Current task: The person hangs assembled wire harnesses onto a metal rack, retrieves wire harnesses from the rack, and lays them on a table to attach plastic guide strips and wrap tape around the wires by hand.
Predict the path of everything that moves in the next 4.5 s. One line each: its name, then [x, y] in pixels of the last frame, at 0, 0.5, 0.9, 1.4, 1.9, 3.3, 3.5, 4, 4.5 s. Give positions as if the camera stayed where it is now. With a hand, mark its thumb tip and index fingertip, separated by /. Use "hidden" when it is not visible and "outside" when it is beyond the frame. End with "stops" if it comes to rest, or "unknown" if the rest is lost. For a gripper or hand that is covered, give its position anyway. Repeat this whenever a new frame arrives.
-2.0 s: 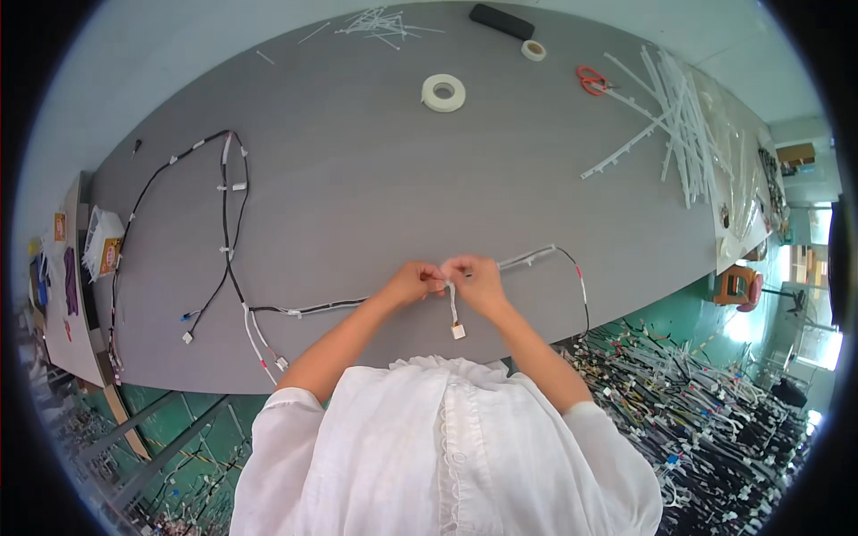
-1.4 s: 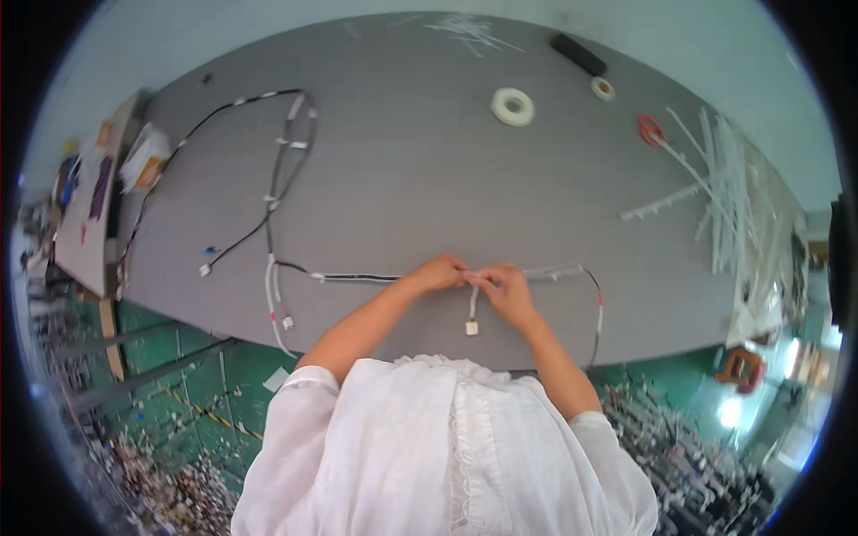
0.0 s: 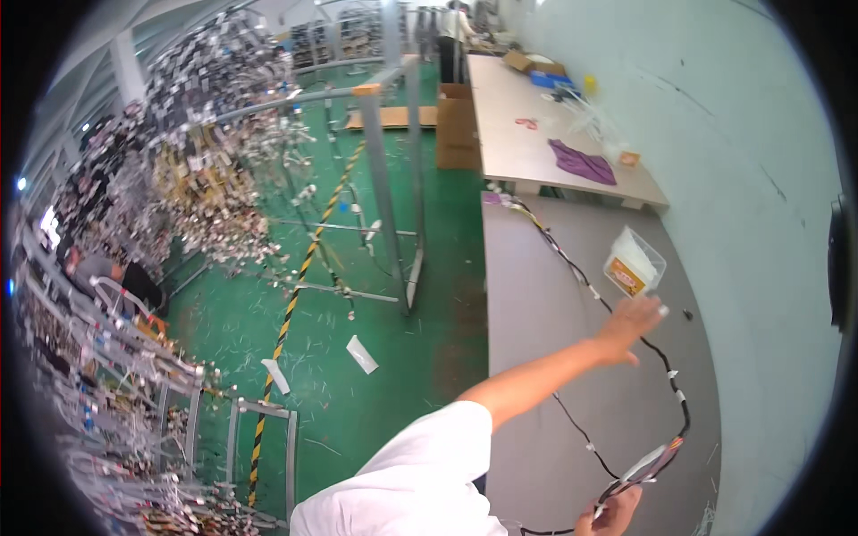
black and white branched wire harness with guide strip: [643, 469] [617, 427] [126, 239] [43, 224] hidden hidden hidden hidden hidden
black and white branched wire harness: [335, 201] [335, 201] [335, 201] [335, 201] [335, 201] outside hidden [573, 496] [540, 531]
left hand: [632, 358]/[656, 313] [383, 359]/[377, 357] [99, 395]/[105, 379] [50, 286]/[53, 283] [102, 342]/[92, 338] [488, 362]/[514, 347] [612, 330]/[627, 322] [571, 227]/[601, 221] [573, 532]/[586, 532]
right hand: [593, 510]/[611, 491] [591, 472]/[598, 449] [198, 300]/[201, 254] [63, 222]/[59, 198] [224, 223]/[222, 217] unknown

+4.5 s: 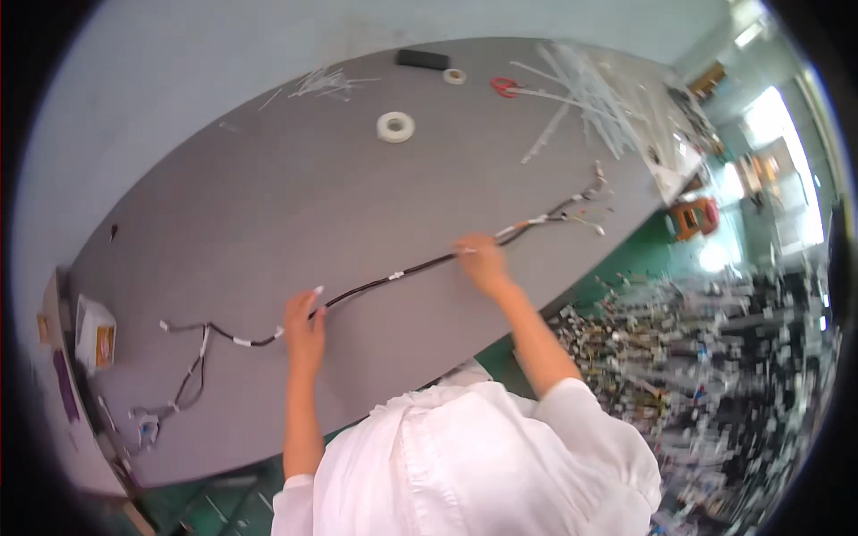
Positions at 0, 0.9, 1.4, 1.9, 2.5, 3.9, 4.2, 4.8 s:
black and white branched wire harness: [362, 288] [207, 418] [107, 407] [71, 223] [279, 251] [332, 268] [335, 281] [340, 292]
left hand: [319, 310]/[315, 292] [227, 451]/[228, 431] unknown
right hand: [461, 256]/[456, 247] [353, 325]/[332, 292] [186, 429]/[182, 424] [437, 70]/[426, 56] [370, 230]/[359, 224] [457, 265]/[458, 259] [457, 248]/[456, 239] [448, 225]/[450, 219]

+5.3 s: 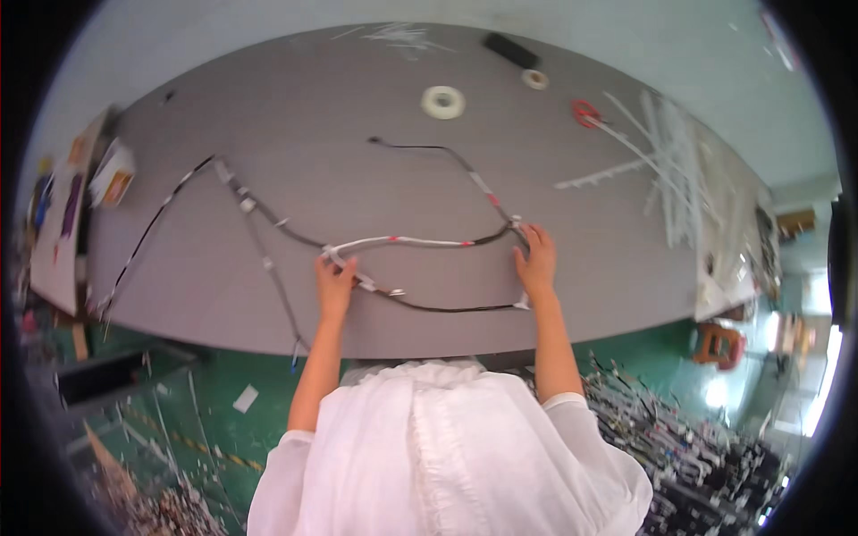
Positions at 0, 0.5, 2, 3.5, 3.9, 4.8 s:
black and white branched wire harness: [330, 251] [333, 247] [311, 235] [299, 222] [308, 227] [300, 236]
white plastic guide strip with tabs: [599, 176] [599, 176] [599, 176] [472, 263] [397, 276] [388, 267]
left hand: [350, 260]/[332, 252] [351, 265]/[350, 255] [309, 211]/[297, 199] [349, 223]/[351, 222] [360, 229]/[359, 227] [353, 245]/[353, 243]
right hand: [519, 251]/[523, 229] [523, 265]/[530, 251] [620, 263]/[614, 264] [676, 237]/[664, 238] [522, 252]/[530, 243] [396, 257]/[391, 239]

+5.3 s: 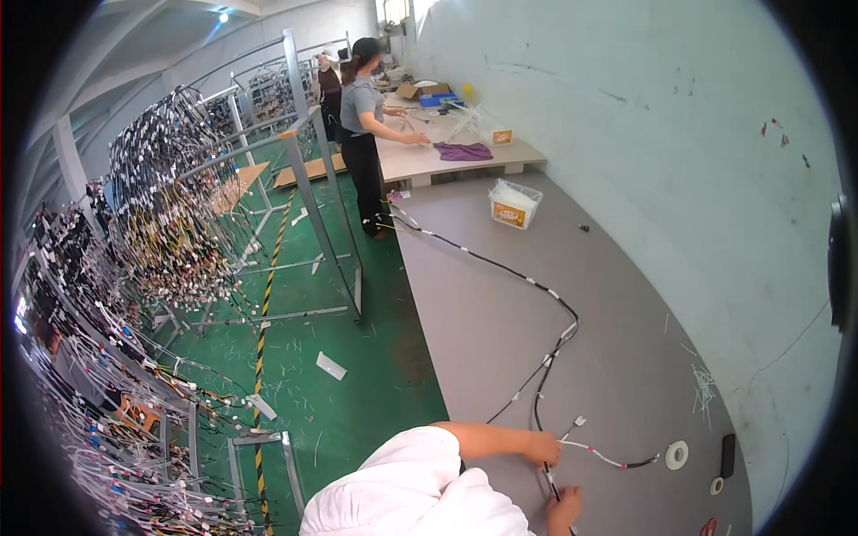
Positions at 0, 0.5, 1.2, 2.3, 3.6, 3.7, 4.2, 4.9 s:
white plastic guide strip with tabs: [552, 488] [560, 493] [566, 531] [571, 530] [571, 526] [574, 532] outside outside
left hand: [536, 472]/[545, 466] [546, 461]/[552, 458] [528, 475]/[537, 471] [526, 453]/[534, 454] [530, 464]/[531, 465] [532, 472]/[537, 471] [535, 477]/[538, 475] [533, 483]/[536, 481]
right hand: [550, 498]/[560, 491] [553, 491]/[563, 483] [541, 494]/[549, 491] [542, 491]/[544, 490] [537, 487]/[539, 483] [539, 489]/[540, 485] [547, 504]/[548, 493] [544, 502]/[545, 496]

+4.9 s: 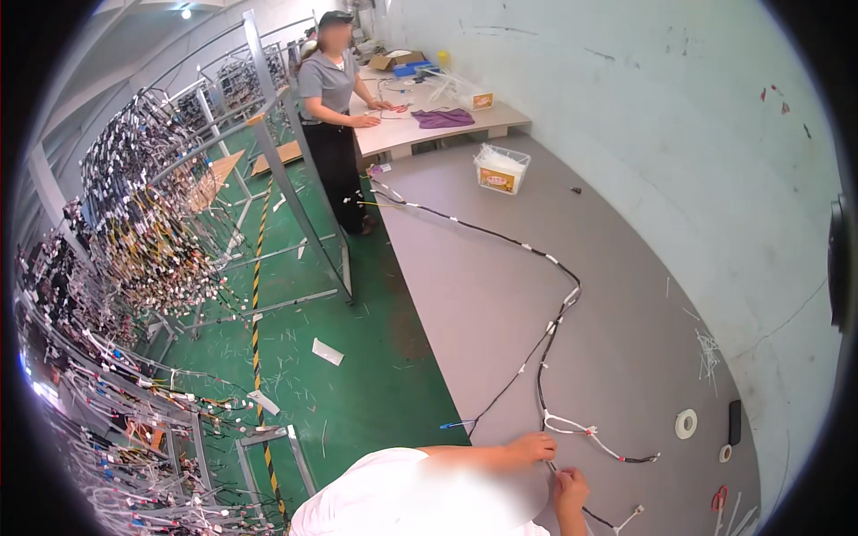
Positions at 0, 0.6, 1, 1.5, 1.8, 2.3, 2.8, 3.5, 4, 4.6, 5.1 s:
black and white branched wire harness: [546, 415] [540, 410] [536, 408] [534, 413] [539, 412] [549, 418] [541, 414] [535, 410] [524, 405] stops
white plastic guide strip with tabs: [579, 516] [586, 533] [585, 535] [577, 530] [577, 527] [579, 520] [575, 524] [572, 521] [576, 527] stops
left hand: [545, 460]/[547, 458] [540, 458]/[549, 455] [542, 458]/[554, 454] [538, 462]/[544, 460] [542, 469]/[551, 464] [552, 480]/[567, 480] [562, 514]/[577, 519] [564, 523]/[576, 529] stops
right hand: [558, 478]/[558, 473] [545, 486]/[551, 478] [546, 484]/[551, 476] [544, 482]/[545, 479] [552, 496]/[553, 488] [580, 525]/[587, 520] [580, 535]/[587, 535] outside outside stops

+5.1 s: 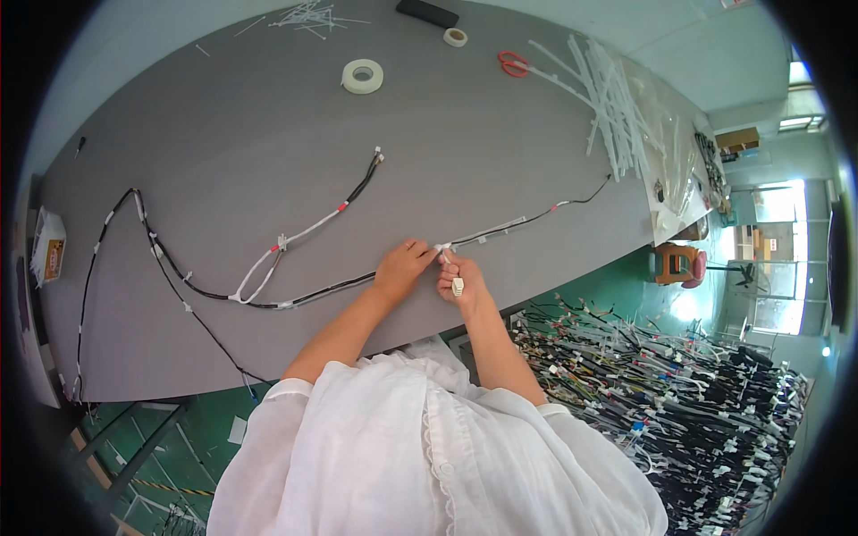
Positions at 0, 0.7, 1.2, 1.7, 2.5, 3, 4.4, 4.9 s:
black and white branched wire harness: [241, 300] [239, 301] [239, 300] [239, 300] [241, 302] [282, 298] [279, 305] [262, 305]
white plastic guide strip with tabs: [429, 253] [429, 256] [427, 254] [423, 255] [423, 257] [436, 256] [416, 264] [401, 267]
left hand: [421, 266]/[434, 252] [422, 267]/[434, 257] [416, 263]/[431, 249] [413, 264]/[427, 253] [419, 267]/[434, 257] [435, 260]/[426, 254] [450, 254]/[443, 244] [461, 248]/[459, 248]
right hand: [446, 247]/[444, 258] [445, 248]/[443, 262] [445, 255]/[449, 259] [437, 254]/[438, 258] [485, 251]/[491, 248] [521, 225]/[521, 223] [490, 247]/[487, 227] [478, 241]/[479, 233]

